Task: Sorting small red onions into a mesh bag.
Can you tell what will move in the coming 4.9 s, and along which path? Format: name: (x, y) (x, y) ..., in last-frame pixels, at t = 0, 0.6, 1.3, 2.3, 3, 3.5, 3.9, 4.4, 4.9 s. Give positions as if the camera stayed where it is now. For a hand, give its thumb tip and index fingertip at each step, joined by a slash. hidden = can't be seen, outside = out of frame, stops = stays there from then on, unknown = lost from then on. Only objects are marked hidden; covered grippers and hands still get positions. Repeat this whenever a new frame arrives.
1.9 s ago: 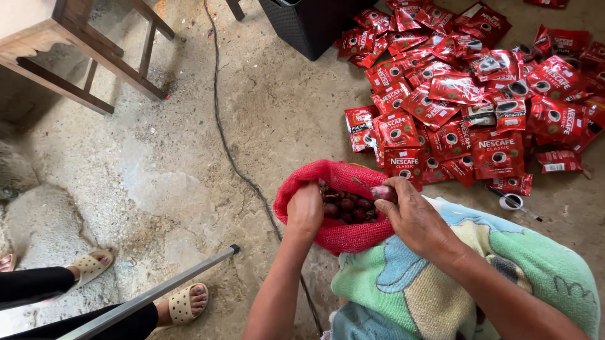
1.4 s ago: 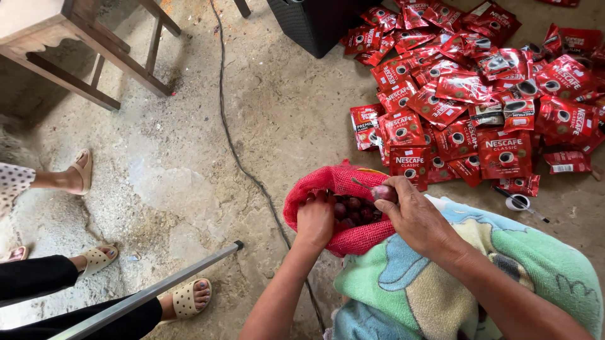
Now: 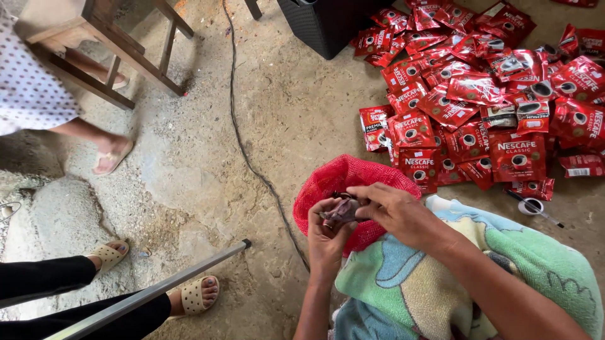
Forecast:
red mesh bag of onions: (348, 189) (348, 189) (348, 189) (348, 189) (348, 189) (348, 189) (348, 189) (348, 189) (347, 209)
red onion with loose skin: (341, 211) (347, 212) (351, 212) (336, 213) (338, 212) (338, 210) (338, 208) (349, 214) (373, 184)
left hand: (353, 224)/(332, 201) (358, 226)/(349, 203) (353, 224)/(342, 205) (332, 223)/(317, 202) (337, 221)/(323, 201) (339, 220)/(316, 196) (341, 216)/(321, 199) (354, 224)/(328, 200) (319, 198)/(324, 181)
right hand: (361, 208)/(351, 186) (363, 220)/(354, 200) (366, 200)/(364, 199) (374, 196)/(359, 181) (363, 215)/(365, 211) (360, 218)/(358, 199) (362, 213)/(367, 212) (352, 220)/(346, 194) (365, 193)/(370, 174)

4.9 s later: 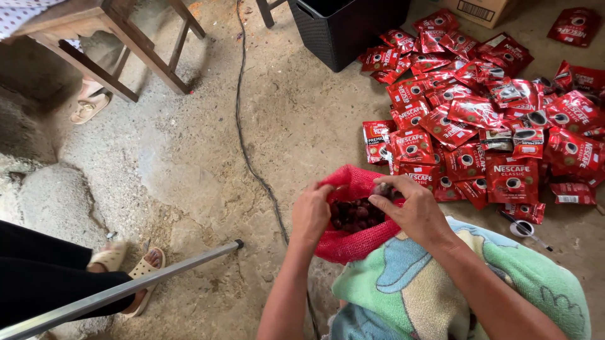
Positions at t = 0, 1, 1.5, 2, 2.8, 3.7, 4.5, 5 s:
red mesh bag of onions: (355, 213) (345, 206) (343, 211) (339, 202) (351, 198) stops
red onion with loose skin: (384, 191) (390, 207) (378, 220) (390, 187) (394, 179) (394, 184) (391, 189) (391, 190)
left hand: (327, 202)/(333, 185) (315, 200)/(322, 185) (344, 210)/(347, 194) (305, 203)/(317, 197) (361, 213)/(360, 197) (347, 216)/(345, 205) (356, 211)/(362, 192) (347, 212)/(355, 190)
right hand: (375, 198)/(380, 181) (381, 215)/(388, 182) (375, 225)/(370, 209) (373, 202)/(380, 186) (383, 186)/(391, 173) (382, 192)/(390, 180) (382, 197)/(391, 182) (381, 199)/(390, 182)

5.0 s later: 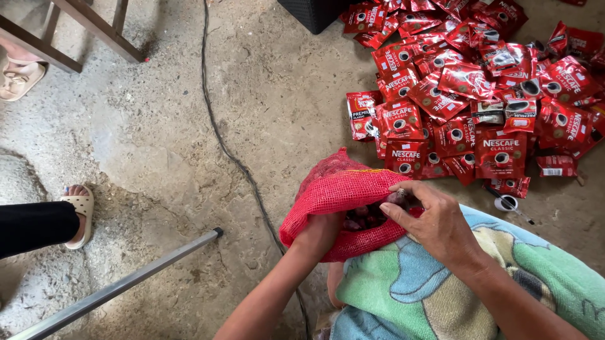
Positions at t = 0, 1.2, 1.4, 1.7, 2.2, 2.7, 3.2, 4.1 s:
red mesh bag of onions: (350, 200) (350, 202) (351, 201) (351, 202) (351, 206) (348, 200) (349, 202) (361, 222)
left hand: (341, 210)/(349, 186) (337, 206)/(338, 199) (346, 210)/(339, 193) (342, 207)/(338, 191) (354, 269)/(364, 259) (377, 199)/(370, 189) (387, 202)/(381, 191) (323, 243)/(312, 218)

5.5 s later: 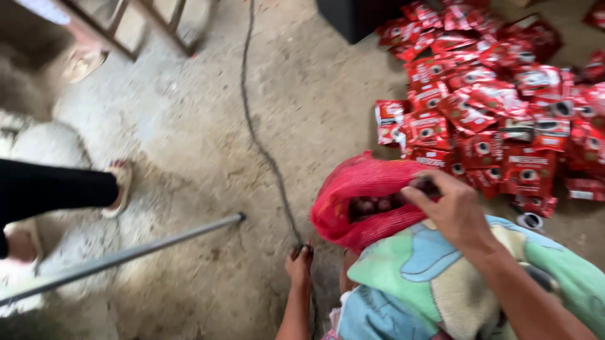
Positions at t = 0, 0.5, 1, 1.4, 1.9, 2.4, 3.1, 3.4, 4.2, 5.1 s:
red onion with loose skin: (421, 184) (418, 180) (422, 181) (415, 201) (420, 198) (417, 203) (418, 204) (418, 204) (423, 207) (414, 209)
dark shriveled onion: (301, 249) (281, 249) stops
small spoiled onion: hidden hidden hidden hidden hidden hidden (362, 210) (362, 215) (291, 220) (276, 246)
left hand: (303, 247)/(297, 243) (276, 242)/(265, 245) (367, 237)/(375, 220) (367, 284)/(385, 268) (365, 244)/(377, 229) (369, 213)/(371, 208) (361, 213)/(364, 201) (359, 213)/(362, 206) (281, 220)/(284, 212) (283, 238)/(272, 230)
right hand: (407, 192)/(416, 179) (406, 187)/(415, 175) (409, 186)/(418, 175) (403, 207)/(412, 197) (408, 205)/(418, 190) (404, 212)/(420, 196) (405, 213)/(419, 198) (405, 213)/(419, 197) (411, 216)/(422, 201) (403, 218)/(413, 204)

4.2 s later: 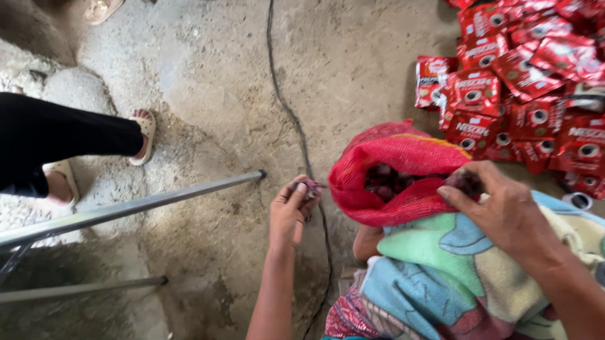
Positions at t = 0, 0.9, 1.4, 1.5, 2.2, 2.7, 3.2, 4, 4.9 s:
red mesh bag of onions: (397, 174) (390, 174) (395, 172) (398, 171) (406, 177) (400, 185) (396, 184) stops
red onion with loose skin: (461, 183) (450, 184) (442, 190) (440, 190) hidden hidden hidden (406, 244) (407, 242)
small spoiled onion: (310, 188) (295, 212) (296, 219) stops
left hand: (301, 187)/(304, 179) (302, 205)/(292, 196) (374, 190)/(375, 171) (369, 184)/(371, 167) (351, 201)/(345, 179) (343, 195)/(336, 173) (386, 200)/(390, 188) (377, 183)/(382, 173) (377, 191)/(381, 175)
right hand: (445, 193)/(460, 175) (436, 194)/(449, 179) (429, 202)/(440, 182) (428, 204)/(440, 180) (402, 210)/(398, 187) (419, 253)/(395, 249) (413, 266)/(402, 254) (415, 265)/(397, 241) (417, 264)/(395, 243)

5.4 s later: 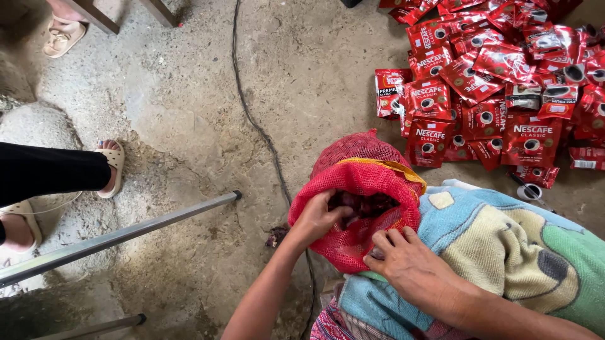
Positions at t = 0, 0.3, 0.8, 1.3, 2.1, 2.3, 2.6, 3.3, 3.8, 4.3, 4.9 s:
red mesh bag of onions: (361, 198) (355, 194) (358, 193) (355, 188) (357, 188) (358, 189) (356, 189) (361, 191) stops
red onion with loose skin: (378, 253) (376, 249) (376, 247) (374, 244) (375, 240) (375, 239) (377, 241) (384, 230) (414, 206) stops
left hand: (350, 211)/(351, 198) (335, 174)/(344, 175) (341, 191)/(337, 188) (336, 177)/(332, 164) (340, 174)/(336, 151) (344, 177)/(338, 151) (335, 177)/(338, 160) (368, 184)/(356, 165) (347, 184)/(343, 181) (350, 190)/(351, 184) (361, 177)/(357, 154)
right hand: (390, 273)/(366, 254) (389, 269)/(367, 252) (388, 267)/(366, 250) (387, 265)/(364, 245) (388, 263)/(362, 243) (390, 263)/(362, 242) (391, 262)/(363, 238) (387, 241)/(374, 211) (407, 220)/(409, 193) (415, 219)/(418, 185) (411, 221)/(409, 185)

